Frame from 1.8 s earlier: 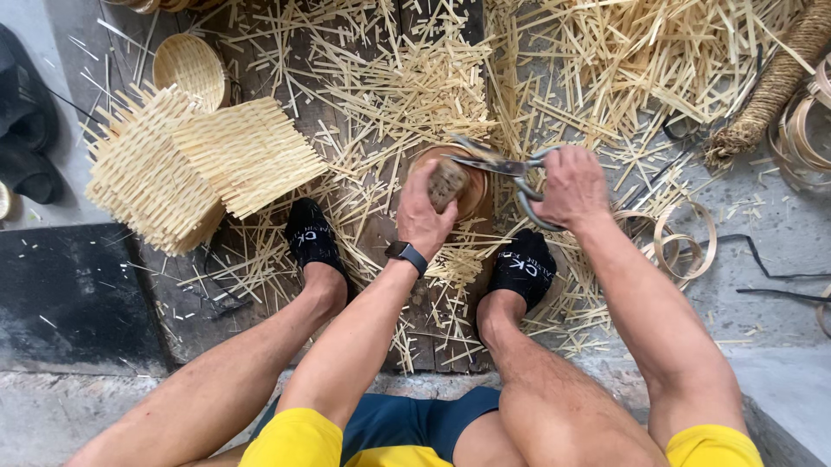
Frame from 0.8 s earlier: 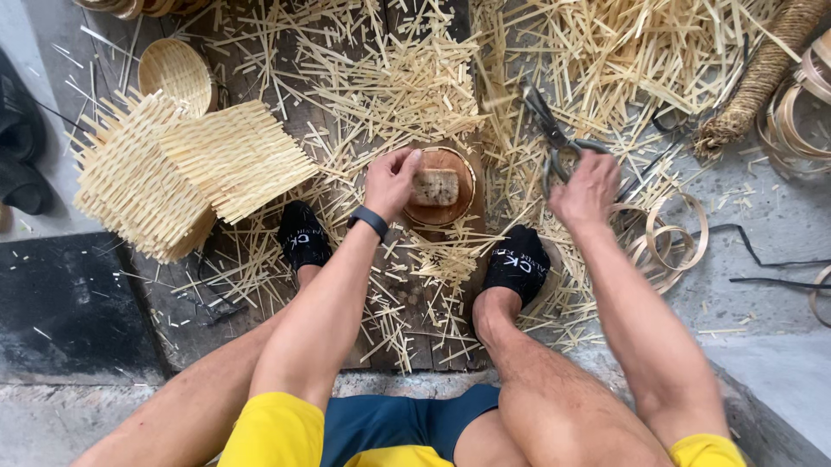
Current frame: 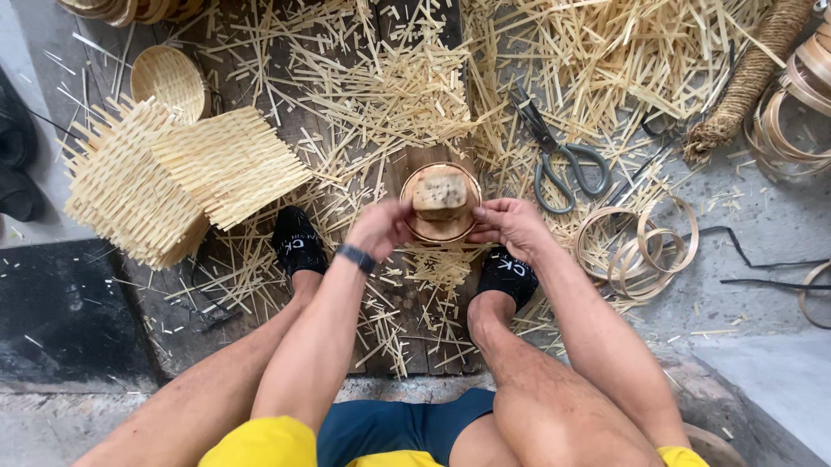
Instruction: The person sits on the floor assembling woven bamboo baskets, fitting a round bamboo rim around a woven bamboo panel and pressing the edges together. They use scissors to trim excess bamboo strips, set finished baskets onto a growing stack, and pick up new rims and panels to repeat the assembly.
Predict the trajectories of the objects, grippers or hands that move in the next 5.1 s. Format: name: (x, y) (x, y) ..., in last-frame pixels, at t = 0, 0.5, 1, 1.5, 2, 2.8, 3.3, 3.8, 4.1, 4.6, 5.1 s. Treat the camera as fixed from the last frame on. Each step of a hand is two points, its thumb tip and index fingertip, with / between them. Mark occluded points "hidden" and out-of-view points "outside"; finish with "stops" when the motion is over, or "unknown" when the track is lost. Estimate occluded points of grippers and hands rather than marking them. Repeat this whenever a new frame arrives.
round wooden mold with block handle: (440, 201) (438, 200) (461, 196) (462, 189) (456, 182) (464, 201) (440, 189) (427, 180) hidden hidden hidden
small round woven basket: (440, 204) (438, 203) (453, 175) (452, 167) (451, 162) hidden hidden hidden hidden hidden hidden
square woven bamboo panel: (232, 165) (232, 165) (232, 165) (232, 165) (232, 165) (232, 165) (232, 165) (252, 114) (411, 184) (356, 121) (287, 134)
left hand: (409, 193)/(417, 200) (411, 205)/(414, 201) (443, 165)/(441, 157) (447, 159)/(440, 157) (434, 152)/(440, 150) outside (420, 177)/(407, 157) (277, 138)/(278, 140) (408, 235)/(421, 221) (325, 167)/(323, 146) (391, 193)/(383, 181)
right hand: (478, 209)/(477, 210) (472, 202)/(473, 205) (439, 212)/(452, 205) (443, 206)/(450, 193) (450, 197)/(457, 187) (488, 205)/(469, 195) (463, 190)/(467, 183) (473, 174)/(471, 171) (490, 168)/(472, 172) (476, 187)/(476, 189) (456, 189)/(463, 184)

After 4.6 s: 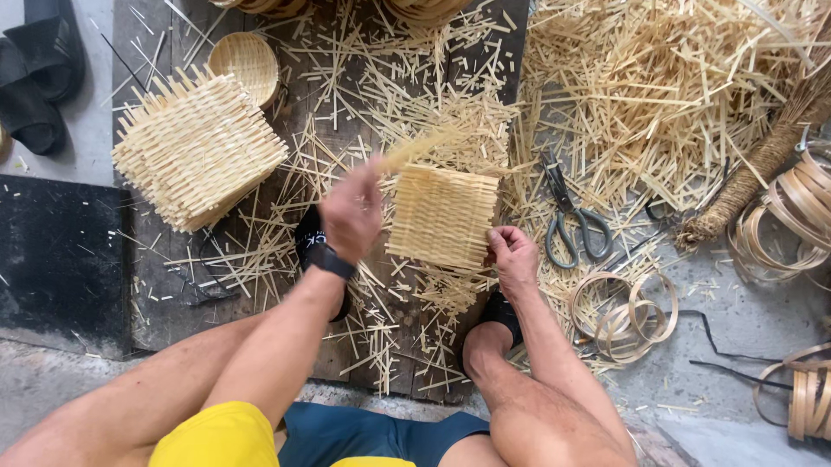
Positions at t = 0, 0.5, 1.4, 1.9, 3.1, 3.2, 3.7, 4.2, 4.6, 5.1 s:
square woven bamboo panel: (413, 150) (341, 141) stops
round bamboo rim: (653, 307) (653, 307) (658, 326) (596, 330) (471, 282) (475, 277) (455, 260) (448, 244) (443, 275) (442, 232)
left hand: (375, 182)/(381, 164) (414, 220)/(408, 208) (390, 226)/(359, 201) (531, 281)/(541, 253) (373, 172)/(372, 192) (407, 181)/(400, 200) (425, 170)/(412, 201) (411, 169)/(398, 202) (433, 193)/(411, 212) (414, 195)/(411, 195)
right hand: (491, 234)/(490, 235) (476, 231)/(482, 228) (626, 295)/(646, 301) (581, 276)/(583, 272) (510, 221)/(482, 214) (519, 206)/(492, 226) (512, 201)/(509, 237) (520, 199)/(516, 235) (493, 212)/(511, 239) (490, 227)/(496, 218)

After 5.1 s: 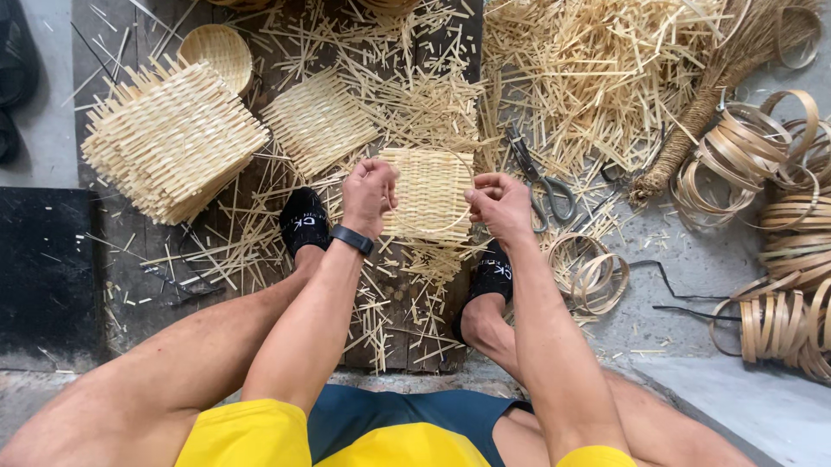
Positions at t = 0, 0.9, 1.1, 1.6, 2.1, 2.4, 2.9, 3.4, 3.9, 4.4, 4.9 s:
large metal scissors: (536, 179) (536, 179) (536, 179) (536, 179) (536, 179) (536, 179) (536, 179) (536, 179) (536, 179) (527, 202) (507, 236)
square woven bamboo panel: (427, 195) (427, 195) (427, 195) (427, 195) (427, 195) (440, 193) (433, 196) (433, 199) (438, 192) (449, 169) (449, 176)
round bamboo rim: (427, 189) (425, 195) (428, 196) (434, 195) (434, 200) (437, 205) (436, 206) (434, 202) (434, 193) (441, 181) (444, 187)
left hand: (394, 168)/(391, 169) (396, 189)/(388, 183) (396, 189)/(389, 183) (400, 191)/(394, 185) (426, 155)/(427, 153) (436, 162)/(438, 161) (439, 161)/(437, 166) (440, 158)/(438, 153) (429, 229)/(448, 221) (452, 208)/(448, 161) (467, 198)/(429, 167)
right hand: (467, 193)/(471, 185) (462, 192)/(465, 189) (463, 192)/(466, 190) (469, 189)/(472, 186) (441, 224)/(442, 242) (427, 234)/(425, 256) (457, 180)/(464, 192) (532, 141)/(540, 149) (552, 218)/(557, 219) (530, 235)/(536, 222) (495, 253)/(525, 246)

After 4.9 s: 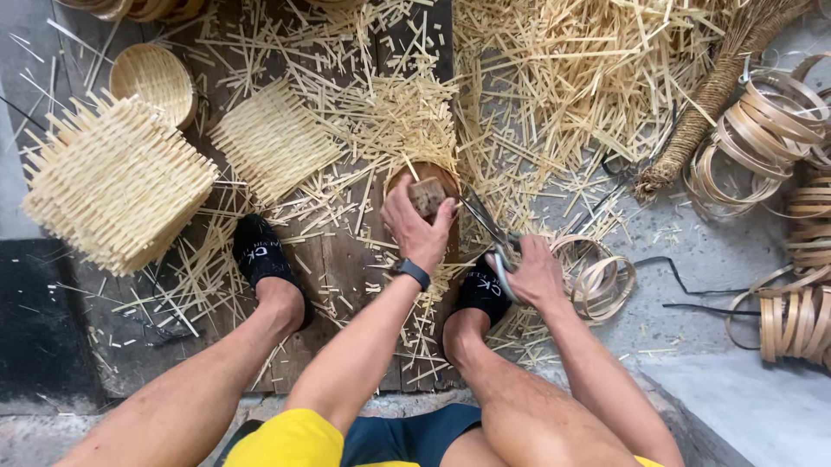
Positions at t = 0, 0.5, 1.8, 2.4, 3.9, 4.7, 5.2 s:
large metal scissors: (499, 240) (497, 209) (484, 199) (483, 205) (489, 204) (475, 197) (469, 200)
round wooden mold with block handle: (425, 195) (430, 202) (419, 202) (419, 204) (421, 207) (423, 212) (419, 218)
square woven bamboo panel: (423, 192) (428, 202) (421, 201) (421, 202) (422, 206) (423, 209) (419, 213)
round bamboo rim: (423, 195) (427, 203) (419, 203) (419, 204) (419, 207) (421, 211) (416, 216)
left hand: (451, 204)/(405, 175) (454, 213)/(430, 177) (445, 227)/(433, 181) (442, 222)/(402, 180) (429, 235)/(415, 179) (426, 236)/(426, 187) (418, 241)/(436, 207)
right hand: (486, 259)/(520, 247) (501, 222)/(528, 216) (493, 218)/(518, 205) (489, 227)/(516, 209) (516, 210)/(523, 210) (494, 211)/(512, 202) (485, 218)/(507, 204)

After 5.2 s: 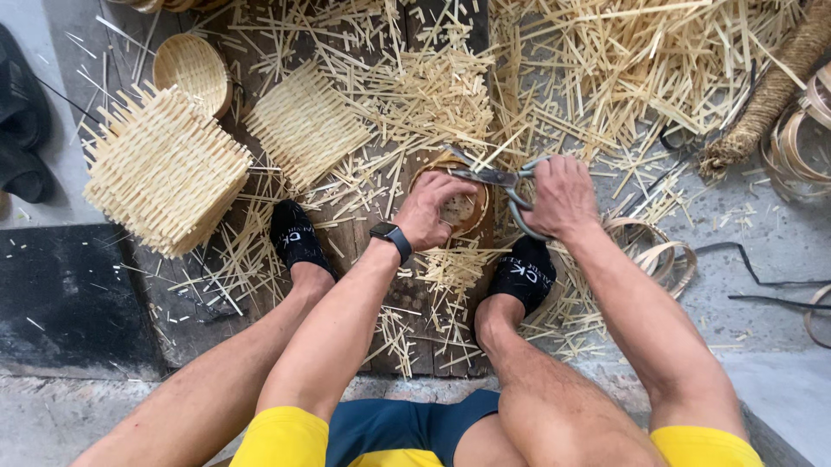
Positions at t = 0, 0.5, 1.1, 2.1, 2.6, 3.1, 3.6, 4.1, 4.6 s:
large metal scissors: (508, 180) (513, 179) (528, 182) (587, 161) stops
round wooden mold with block handle: (453, 200) (454, 196) (455, 198) (466, 223) (464, 220) (462, 215) (459, 205) (490, 202) (508, 204)
square woven bamboo panel: (452, 196) (454, 193) (457, 196) (467, 223) (464, 222) (462, 217) (457, 205) (484, 178) (392, 111)
round bamboo rim: (451, 198) (454, 194) (455, 198) (467, 223) (464, 222) (462, 217) (457, 205) (484, 178) (392, 111)
left hand: (453, 225)/(472, 189) (465, 220)/(446, 168) (459, 227)/(469, 178) (459, 191)/(452, 183) (444, 232)/(449, 229) (439, 220)/(447, 210) (431, 202)/(426, 187) (467, 174)/(467, 165) (340, 59)/(367, 73)
right hand: (526, 199)/(551, 184) (532, 196)/(552, 183) (541, 198)/(564, 198) (493, 202)/(494, 201) (495, 217)/(495, 216) (489, 220)/(491, 224) (499, 200)/(501, 206) (481, 210)/(484, 208) (542, 209)/(520, 210)

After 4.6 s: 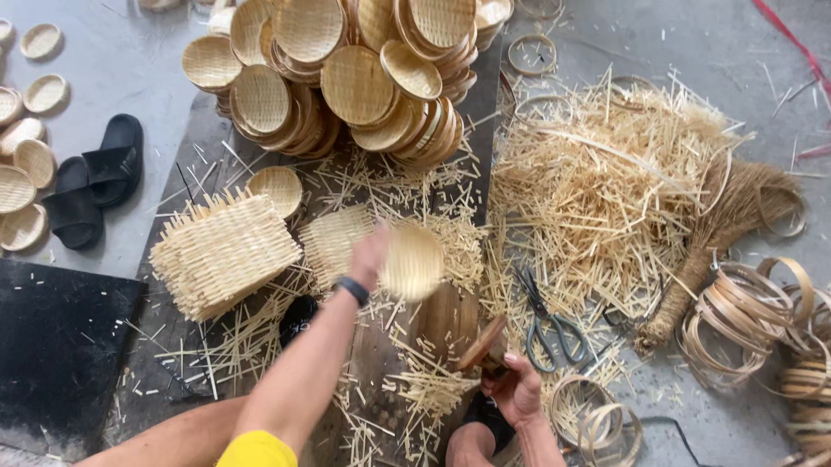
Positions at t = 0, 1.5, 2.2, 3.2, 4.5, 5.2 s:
round wooden mold with block handle: (486, 348) (439, 324) hidden hidden hidden hidden
square woven bamboo panel: (335, 244) (355, 234) (435, 332) (419, 336) (441, 341) (441, 341)
round bamboo rim: (578, 407) (578, 407) (578, 407) (578, 407) (515, 369) (530, 395)
left hand: (386, 219)/(399, 231) (354, 252)/(355, 247) (409, 325)/(404, 315) (389, 333)/(388, 326) (481, 323)/(489, 343) (518, 398)/(516, 389)
right hand: (512, 357)/(494, 356) (476, 342)/(469, 354) (468, 337)/(474, 330) (469, 348)/(478, 346) (560, 398)/(590, 360) (579, 382)/(573, 366)

